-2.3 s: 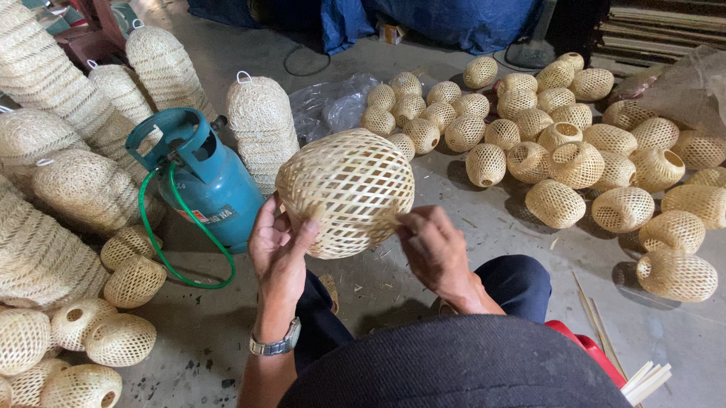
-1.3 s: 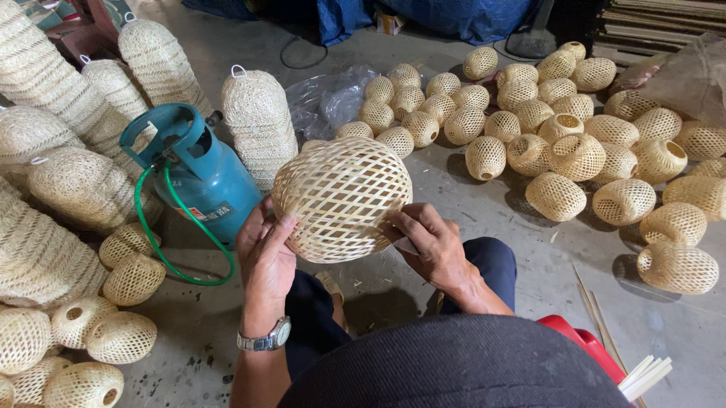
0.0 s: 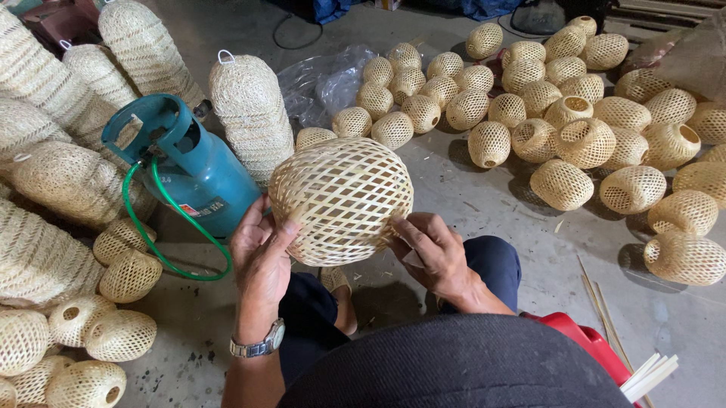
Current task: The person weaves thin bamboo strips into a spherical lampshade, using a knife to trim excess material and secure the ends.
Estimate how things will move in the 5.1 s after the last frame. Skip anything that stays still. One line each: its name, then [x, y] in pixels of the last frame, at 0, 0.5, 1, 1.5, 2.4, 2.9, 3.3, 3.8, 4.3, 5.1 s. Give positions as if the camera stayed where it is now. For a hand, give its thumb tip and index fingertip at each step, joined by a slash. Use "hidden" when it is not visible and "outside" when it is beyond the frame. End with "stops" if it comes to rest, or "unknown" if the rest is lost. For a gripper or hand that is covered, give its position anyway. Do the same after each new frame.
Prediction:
woven bamboo lampshade: [341, 201] [339, 199] [336, 195] [339, 198] [316, 194] [324, 203] [325, 202] [332, 199] stops
wooden-handled knife: [416, 260] [429, 243] [403, 270] [404, 264] [406, 254] [401, 262] [400, 263] [445, 228] [431, 238] [407, 254]
left hand: [293, 221]/[280, 186] [292, 222]/[280, 186] [311, 229]/[283, 189] [316, 237]/[287, 195] [321, 265]/[278, 210] [323, 263]/[283, 210] [324, 263]/[284, 210] [295, 245]/[273, 198] [314, 240]/[275, 197] [320, 246]/[274, 201]
right hand: [390, 240]/[396, 217] [392, 243]/[390, 217] [374, 255]/[372, 236] [370, 251]/[366, 236] [373, 271]/[366, 235] [362, 258]/[356, 243] [363, 263]/[356, 245] [411, 218]/[425, 191] [379, 263]/[375, 248] [376, 261]/[366, 232]

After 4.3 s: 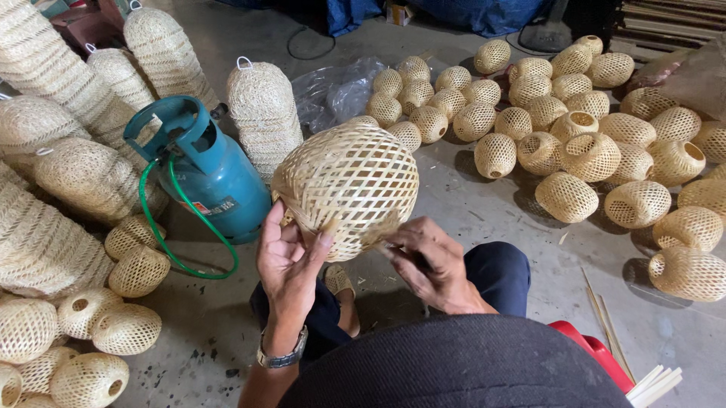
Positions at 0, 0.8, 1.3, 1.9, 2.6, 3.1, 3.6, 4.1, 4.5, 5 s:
woven bamboo lampshade: [346, 190] [345, 192] [348, 198] [349, 195] [350, 194] [349, 195] [358, 204] [366, 211] [376, 210] [378, 205]
wooden-handled knife: [440, 239] [416, 253] [451, 232] [435, 235] [434, 236] [434, 236] [442, 234] [442, 224] [443, 229] [446, 233]
left hand: [328, 235]/[292, 193] [333, 241]/[292, 197] [301, 227]/[290, 193] [312, 232]/[292, 187] [332, 242]/[294, 191] [327, 243]/[297, 195] [293, 234]/[298, 202] [297, 233]/[308, 215] [310, 228]/[326, 211] [312, 210]/[322, 202]
right hand: [390, 260]/[387, 245] [386, 260]/[378, 231] [425, 214]/[431, 194] [408, 220]/[415, 191] [410, 217]/[414, 191] [411, 220]/[416, 194] [432, 205]/[421, 191] [438, 198]/[426, 194] [444, 185]/[431, 196] [441, 192]/[430, 196]

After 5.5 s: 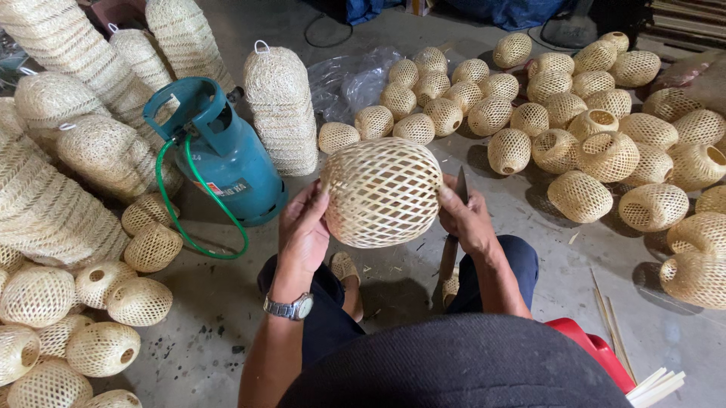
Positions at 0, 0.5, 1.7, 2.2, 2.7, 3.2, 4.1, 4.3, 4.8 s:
woven bamboo lampshade: [381, 192] [380, 180] [372, 181] [364, 185] [359, 188] [367, 195] [355, 192] stops
left hand: [320, 195]/[331, 182] [331, 203]/[325, 169] [337, 217]/[320, 175] [310, 213]/[306, 180] [306, 227]/[299, 186] [314, 239]/[304, 196] [292, 214]/[296, 188] [292, 200]/[299, 189] [314, 225]/[300, 180]
right hand: [443, 194]/[430, 186] [431, 200]/[429, 169] [414, 224]/[418, 199] [438, 203]/[451, 180] [431, 220]/[443, 190] [408, 254]/[410, 208] [424, 207]/[425, 184] [409, 225]/[417, 190] [416, 220]/[429, 186]

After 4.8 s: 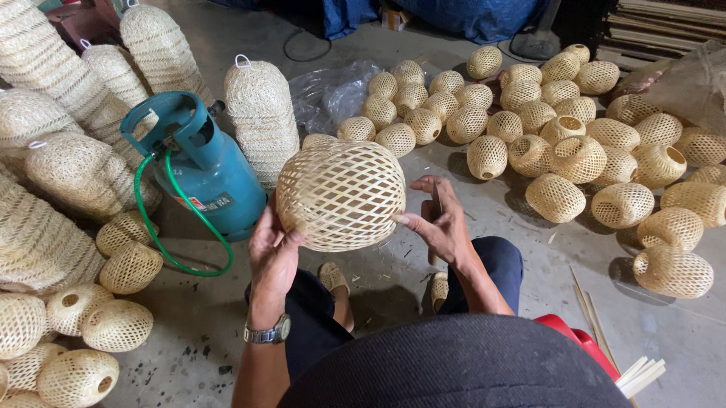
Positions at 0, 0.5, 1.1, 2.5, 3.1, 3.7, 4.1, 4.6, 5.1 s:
left hand: [301, 231]/[286, 187] [314, 232]/[289, 186] [304, 230]/[284, 187] [315, 235]/[284, 189] [318, 241]/[284, 191] [319, 243]/[287, 194] [308, 230]/[286, 190] [299, 216]/[301, 190] [310, 216]/[299, 187]
right hand: [402, 223]/[413, 190] [384, 246]/[382, 211] [409, 207]/[423, 183] [387, 228]/[386, 205] [378, 248]/[377, 209] [380, 252]/[379, 209] [388, 225]/[398, 191] [403, 214]/[406, 193] [407, 198]/[407, 198]

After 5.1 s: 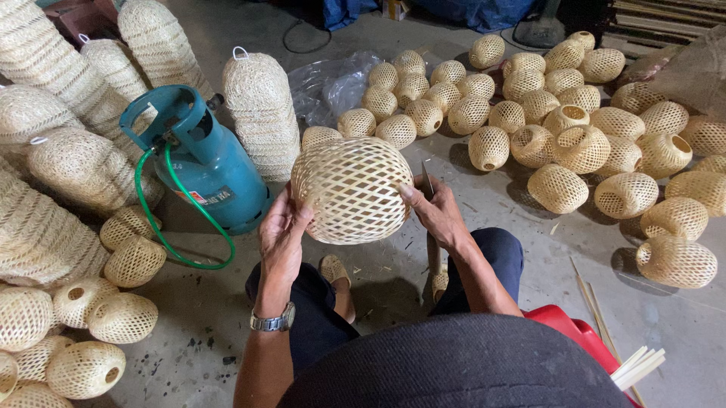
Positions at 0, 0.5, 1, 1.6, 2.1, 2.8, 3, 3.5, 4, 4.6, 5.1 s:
woven bamboo lampshade: [352, 190] [353, 192] [343, 187] [294, 171] [305, 178] [278, 164] [290, 166] [300, 174] [242, 184] [234, 398] outside
wooden-handled knife: [432, 215] [432, 214] [428, 215] [409, 247] [407, 241] [404, 268] [403, 269] [404, 267] [391, 277] [357, 254] hidden
left hand: [308, 209]/[297, 180] [311, 206]/[299, 179] [296, 202]/[292, 182] [267, 214]/[237, 189] [247, 217]/[243, 193] [268, 218]/[225, 192] [254, 215]/[226, 189] [244, 211]/[252, 202] [192, 234]/[198, 217] [236, 387]/[231, 406] outside
right hand: [405, 190]/[406, 189] [410, 186]/[407, 189] [416, 172]/[405, 180] [405, 218]/[385, 218] [402, 215]/[386, 212] [401, 246]/[384, 254] [402, 249]/[385, 258] [397, 259]/[388, 261] [388, 263]/[373, 266] [321, 269]/[314, 270] [295, 286]/[288, 283]

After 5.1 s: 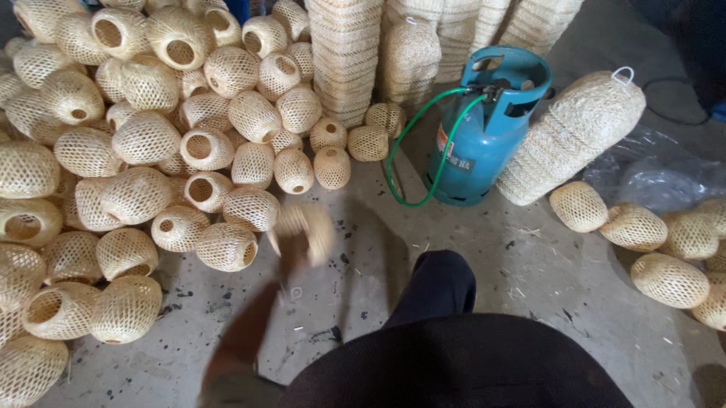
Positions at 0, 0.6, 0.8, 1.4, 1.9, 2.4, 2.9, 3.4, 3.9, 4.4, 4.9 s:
wooden-handled knife: hidden hidden hidden [450, 307] [512, 211] [518, 207] [471, 265] [577, 214] [541, 267] [679, 251] [531, 270]
woven bamboo lampshade: outside outside outside outside outside [516, 173] [513, 201] [276, 212] stops
woven bamboo lampshade: outside outside outside outside outside outside outside [549, 212] [459, 276] [362, 288] [365, 283]
woven bamboo lampshade: outside outside outside outside outside outside outside outside outside [710, 231] [630, 220]
left hand: [284, 206]/[244, 189] [435, 222]/[422, 194] [507, 264]/[505, 239] [458, 239]/[454, 217] [348, 264]/[334, 238] [294, 325]/[280, 298] [293, 334]/[286, 300] [301, 330]/[291, 299] [329, 314]/[318, 284] [362, 312]/[338, 279] [354, 309]/[337, 281]
right hand: [469, 288]/[462, 278] [459, 289]/[454, 277] [464, 291]/[459, 277] [476, 291]/[472, 273] [508, 224]/[512, 212] [513, 211]/[515, 212] [484, 270]/[476, 261] [567, 216]/[575, 214] [543, 288]/[547, 274] [676, 243]/[672, 246] [555, 287]/[546, 271]

